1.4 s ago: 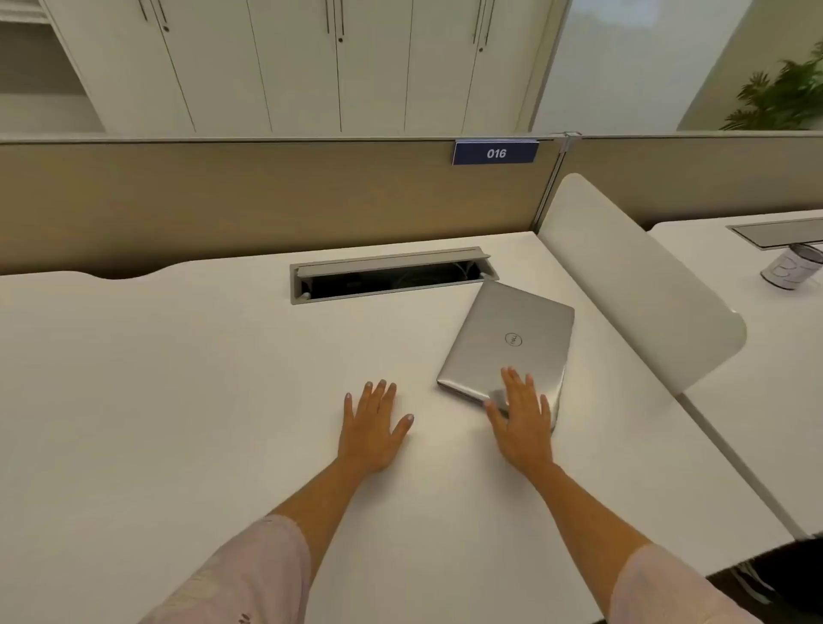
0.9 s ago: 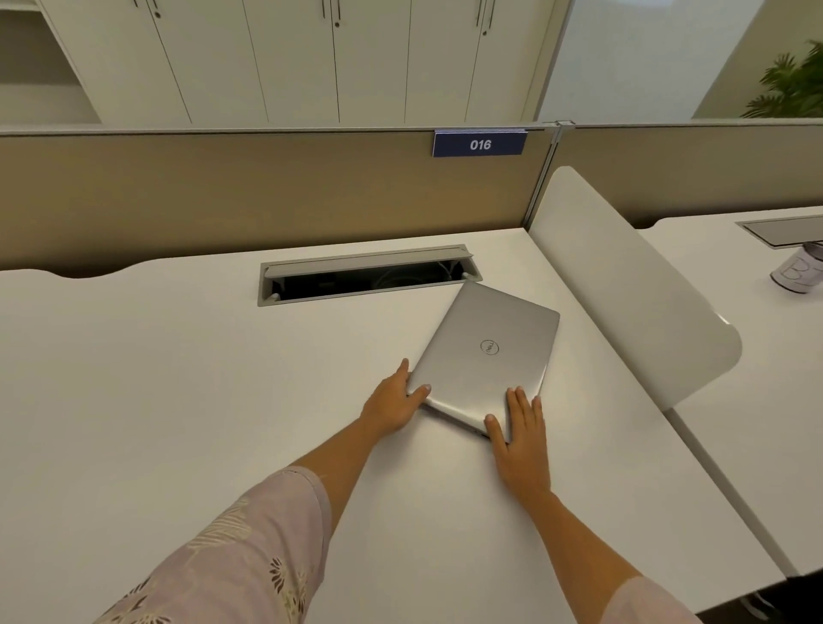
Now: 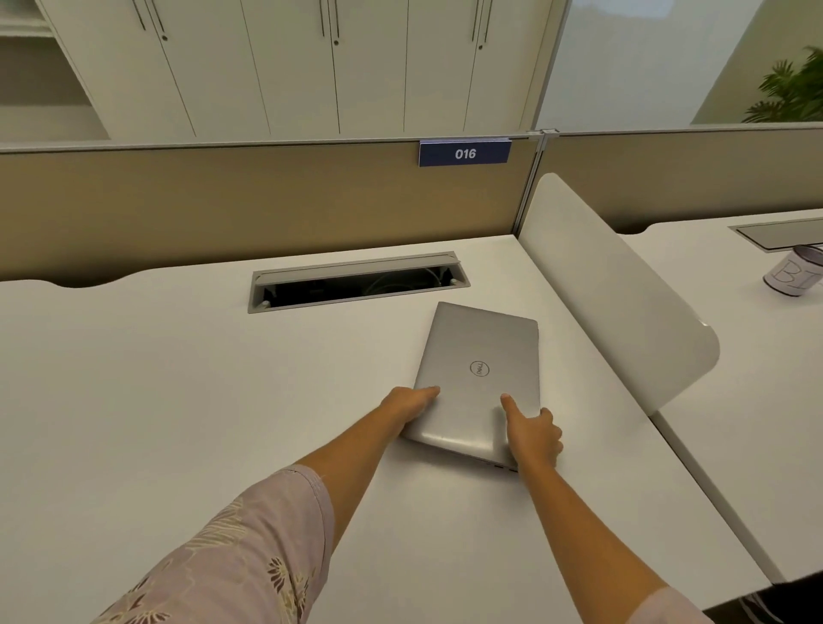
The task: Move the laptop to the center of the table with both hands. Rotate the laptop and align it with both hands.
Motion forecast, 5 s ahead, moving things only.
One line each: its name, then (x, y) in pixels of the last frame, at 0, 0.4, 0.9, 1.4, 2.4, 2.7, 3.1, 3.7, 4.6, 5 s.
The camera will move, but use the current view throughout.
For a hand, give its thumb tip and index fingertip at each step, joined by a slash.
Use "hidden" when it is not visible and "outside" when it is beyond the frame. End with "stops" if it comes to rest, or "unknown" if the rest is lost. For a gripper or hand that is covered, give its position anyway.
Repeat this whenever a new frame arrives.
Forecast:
silver Dell laptop: (478, 373) (451, 388) (338, 415) (262, 429) (293, 429) (296, 429) (292, 432) (269, 431) (262, 422) (262, 411)
left hand: (439, 386)/(415, 398) (408, 418)/(385, 433) (308, 470)/(288, 495) (244, 490)/(220, 521) (261, 407)/(250, 398) (256, 395)/(221, 366) (250, 400)/(222, 382) (201, 455)/(156, 452) (226, 486)/(221, 439) (234, 474)/(223, 436)
right hand: (505, 398)/(541, 412) (492, 403)/(503, 430) (392, 410)/(409, 423) (324, 415)/(345, 435) (358, 453)/(398, 415) (348, 482)/(411, 452) (314, 484)/(386, 447) (321, 430)/(371, 388) (302, 489)/(305, 444) (308, 469)/(301, 424)

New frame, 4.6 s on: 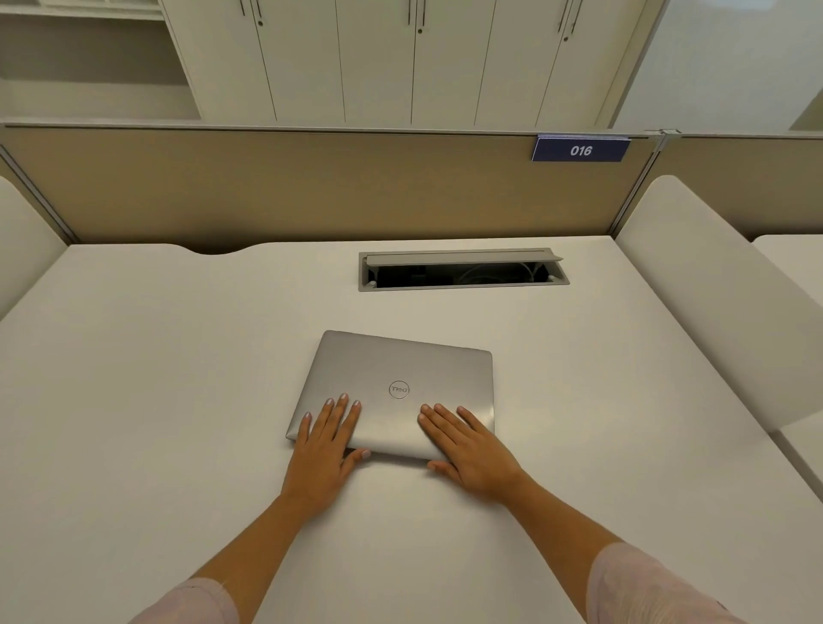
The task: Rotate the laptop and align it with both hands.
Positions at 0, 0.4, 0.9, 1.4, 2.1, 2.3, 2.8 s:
left hand: (367, 446)/(355, 404) (372, 437)/(354, 401) (361, 433)/(359, 401) (362, 432)/(359, 398) (330, 439)/(298, 408) (342, 446)/(305, 408) (356, 448)/(307, 410)
right hand: (429, 458)/(426, 418) (433, 441)/(423, 399) (431, 436)/(428, 388) (432, 435)/(427, 387) (446, 438)/(456, 402) (456, 441)/(471, 405) (458, 443)/(473, 406)

